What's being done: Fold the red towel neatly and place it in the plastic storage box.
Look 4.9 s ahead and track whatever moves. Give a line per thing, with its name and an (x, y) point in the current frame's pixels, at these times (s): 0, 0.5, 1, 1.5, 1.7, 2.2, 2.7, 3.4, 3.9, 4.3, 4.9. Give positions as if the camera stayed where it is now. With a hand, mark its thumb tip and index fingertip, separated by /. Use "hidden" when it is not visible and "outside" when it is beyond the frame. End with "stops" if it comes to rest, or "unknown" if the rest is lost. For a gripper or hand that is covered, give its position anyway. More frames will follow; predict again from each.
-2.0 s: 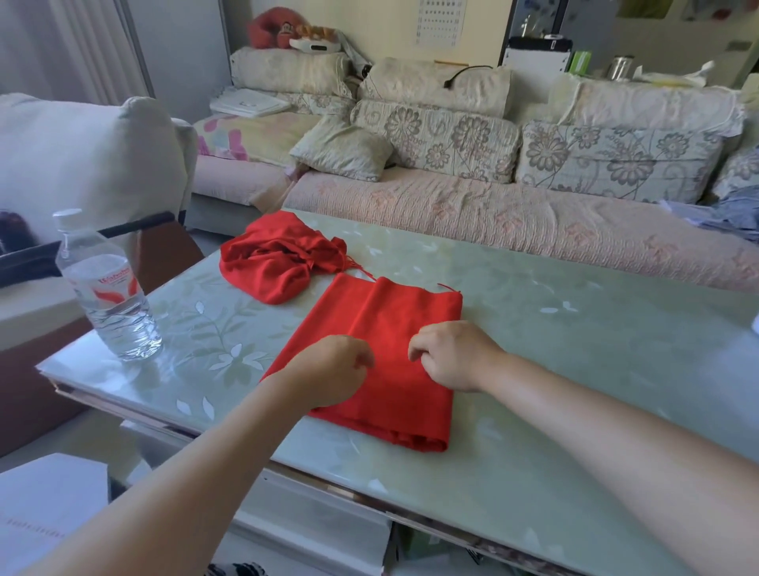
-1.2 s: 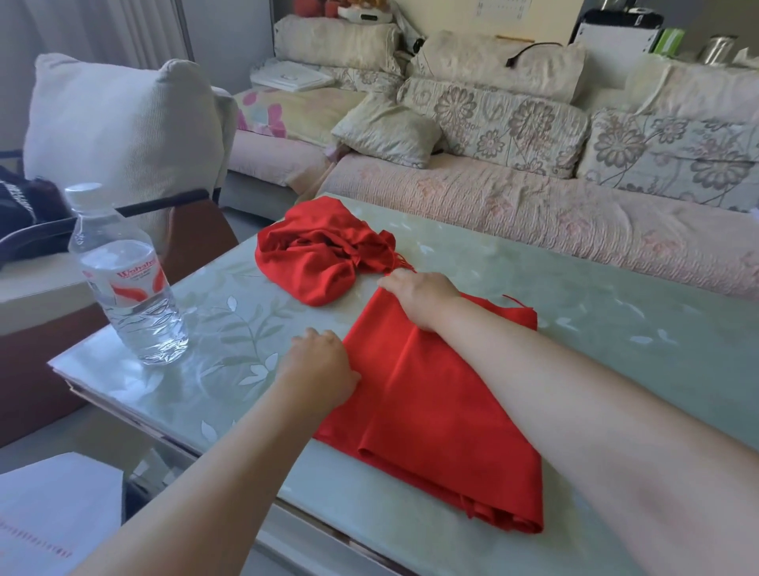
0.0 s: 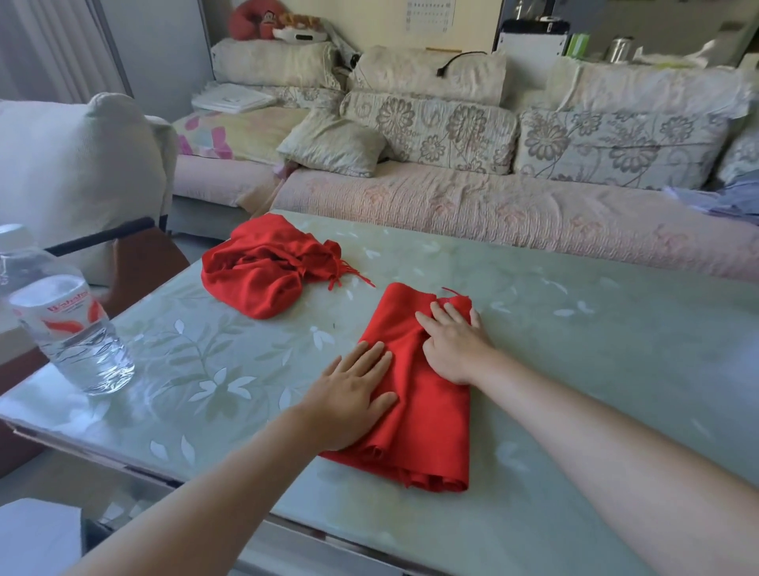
red fringed towel: (415, 382) (417, 382) (427, 383) (459, 388) (466, 392) (451, 436) (461, 438) (455, 406) (447, 394) (450, 384) (463, 394)
left hand: (397, 394)/(391, 349) (393, 460)/(401, 409) (401, 485)/(413, 416) (424, 360)/(423, 340) (458, 400)/(469, 385) (446, 430)/(443, 377) (451, 481)/(458, 414) (379, 478)/(408, 449) (406, 390)/(407, 355) (428, 436)/(432, 385) (423, 381)/(406, 395)
right hand: (428, 337)/(417, 310) (441, 511)/(418, 443) (472, 435)/(463, 434) (502, 371)/(506, 373) (497, 388)/(495, 395) (465, 466)/(447, 427) (538, 499)/(461, 471) (479, 415)/(467, 421) (486, 388)/(494, 365) (467, 463)/(455, 397) (498, 382)/(507, 387)

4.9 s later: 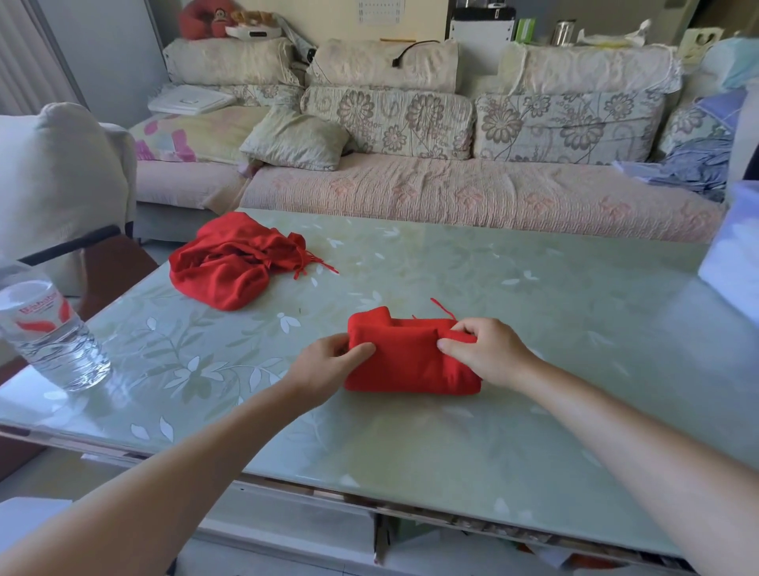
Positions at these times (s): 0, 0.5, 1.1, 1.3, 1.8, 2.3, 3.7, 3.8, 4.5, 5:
red fringed towel: (409, 355) (405, 354) (404, 350) (399, 340) (404, 330) (403, 340) outside outside outside outside
left hand: (371, 346)/(362, 362) (389, 370)/(387, 329) (371, 338)/(356, 345) (365, 311)/(346, 328) (406, 337)/(398, 308) (364, 349)/(384, 318) outside outside outside outside
right hand: (441, 342)/(449, 347) (430, 355)/(430, 342) (440, 342)/(443, 343) (429, 314)/(449, 335) (411, 339)/(416, 307) (445, 351)/(417, 317) outside outside outside outside

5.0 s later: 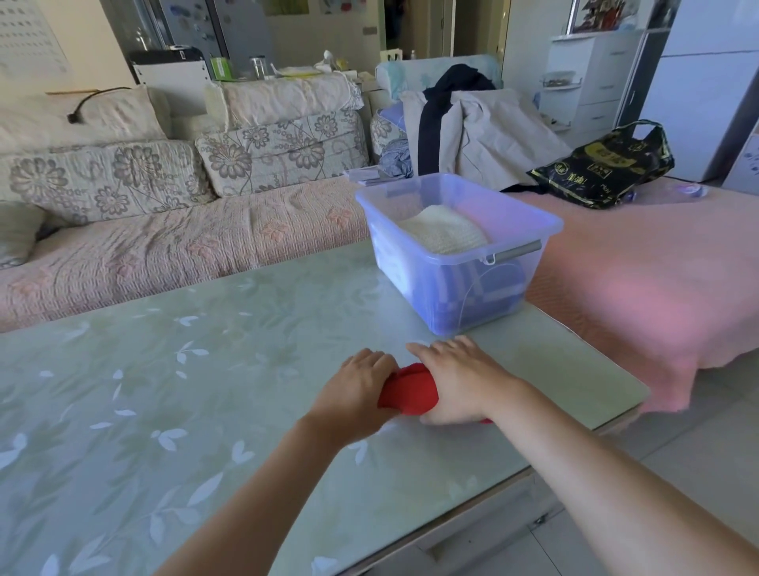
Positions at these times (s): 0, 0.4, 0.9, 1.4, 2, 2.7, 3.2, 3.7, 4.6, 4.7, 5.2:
red fringed towel: (410, 390) (425, 377) (466, 196) (466, 233) (473, 252) (478, 247) (466, 247) (466, 247) hidden hidden hidden
left hand: (402, 408)/(396, 376) (403, 391)/(408, 355) (438, 199)/(440, 170) (448, 217)/(446, 221) (469, 228)/(473, 227) (465, 237)/(453, 252) (409, 203)/(413, 210) (44, 342)/(62, 341) outside outside outside
right hand: (418, 416)/(410, 350) (440, 383)/(428, 355) (492, 188)/(466, 165) (497, 205)/(477, 214) (492, 226)/(473, 227) (482, 240)/(490, 257) (437, 194)/(438, 211) (70, 337)/(74, 350) outside outside (16, 438)/outside

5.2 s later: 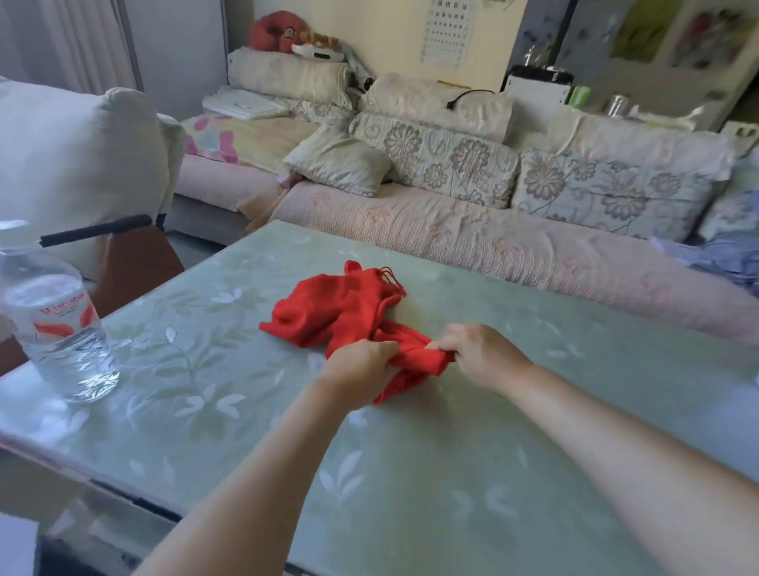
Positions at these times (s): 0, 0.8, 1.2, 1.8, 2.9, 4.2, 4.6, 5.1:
red fringed towel: (350, 321) (557, 393) (596, 402) (604, 421) (621, 481) (571, 475) (617, 471) (565, 458)
left hand: (398, 361)/(389, 363) (511, 407)/(522, 376) (516, 409)/(529, 389) (469, 375)/(485, 376) (500, 408)/(511, 395) (502, 442)/(516, 412) (552, 397)/(548, 394) (420, 345)/(439, 311)
right hand: (456, 353)/(424, 354) (553, 467)/(536, 409) (619, 423)/(590, 408) (590, 398)/(582, 401) (550, 423)/(577, 443) (570, 436)/(530, 400) (631, 437)/(612, 415) (557, 431)/(538, 400)

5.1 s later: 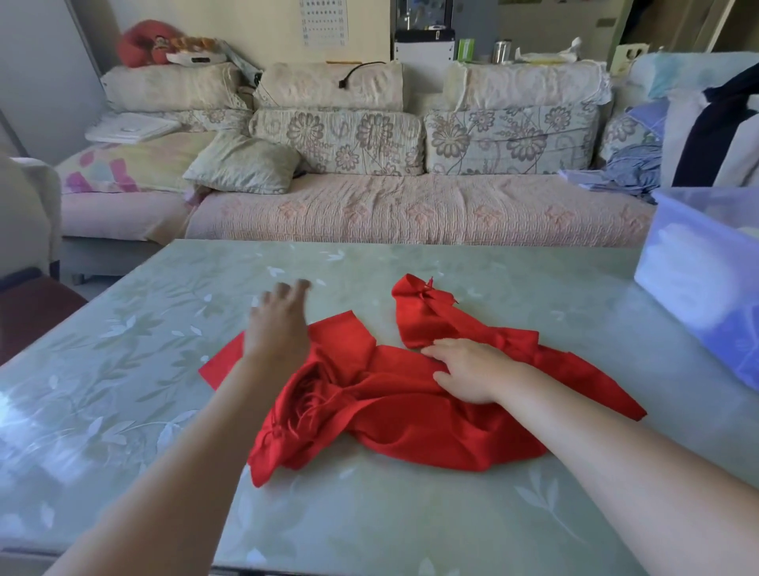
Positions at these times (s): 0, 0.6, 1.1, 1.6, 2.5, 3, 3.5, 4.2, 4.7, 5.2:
red fringed towel: (409, 392) (411, 391) (415, 359) (413, 359) (424, 386) (411, 375) (428, 373) (448, 379) (449, 372) (464, 361)
left hand: (290, 327)/(306, 290) (347, 357)/(368, 342) (325, 302)/(315, 276) (394, 373)/(377, 365) (420, 386)/(411, 359) (514, 375)/(513, 366) (531, 396)/(540, 400) (559, 370)/(580, 363) (538, 366)/(547, 350) (585, 340)/(590, 343)
right hand: (436, 370)/(423, 347) (432, 371)/(433, 350) (521, 312)/(513, 295) (447, 383)/(445, 375) (521, 356)/(539, 342) (584, 361)/(561, 368) (608, 363)/(596, 363) (629, 392)/(611, 367) (679, 340)/(679, 337) (649, 312)/(638, 329)

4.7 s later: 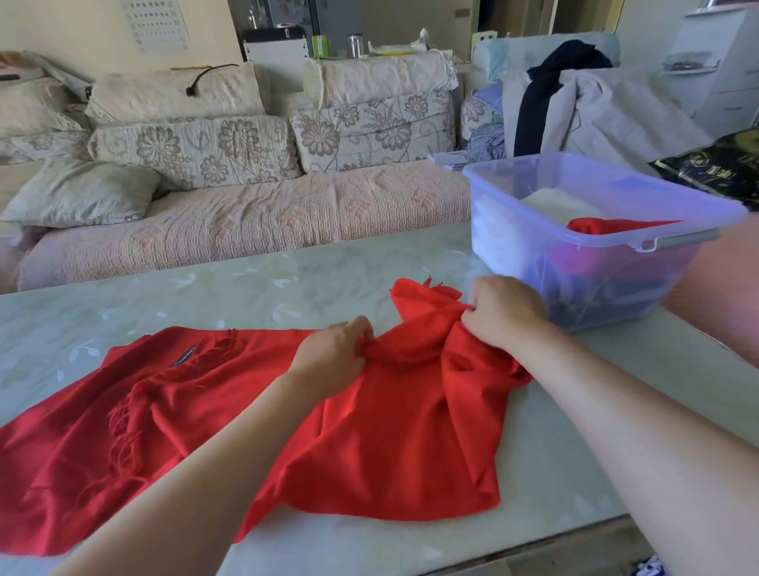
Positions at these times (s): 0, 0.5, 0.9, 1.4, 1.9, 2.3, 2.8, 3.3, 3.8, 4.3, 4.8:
red fringed towel: (270, 386) (285, 371) (272, 371) (307, 368) (327, 400) (327, 396) (294, 393) (303, 402) (281, 401) (267, 414) (231, 434)
left hand: (360, 357)/(369, 339) (397, 322)/(407, 323) (373, 350)/(393, 341) (407, 331)/(414, 333) (378, 328)/(376, 308) (371, 330)/(363, 304) (421, 369)/(419, 339) (452, 415)/(437, 365) (380, 385)/(384, 362) (225, 403)/(229, 372) (90, 404)/(123, 400)
right hand: (474, 304)/(477, 301) (448, 283)/(444, 301) (422, 336)/(403, 325) (489, 288)/(473, 280) (435, 321)/(458, 299) (412, 324)/(414, 300) (468, 363)/(450, 362) (533, 376)/(526, 374) (420, 383)/(425, 357) (266, 381)/(270, 358) (180, 364)/(173, 366)

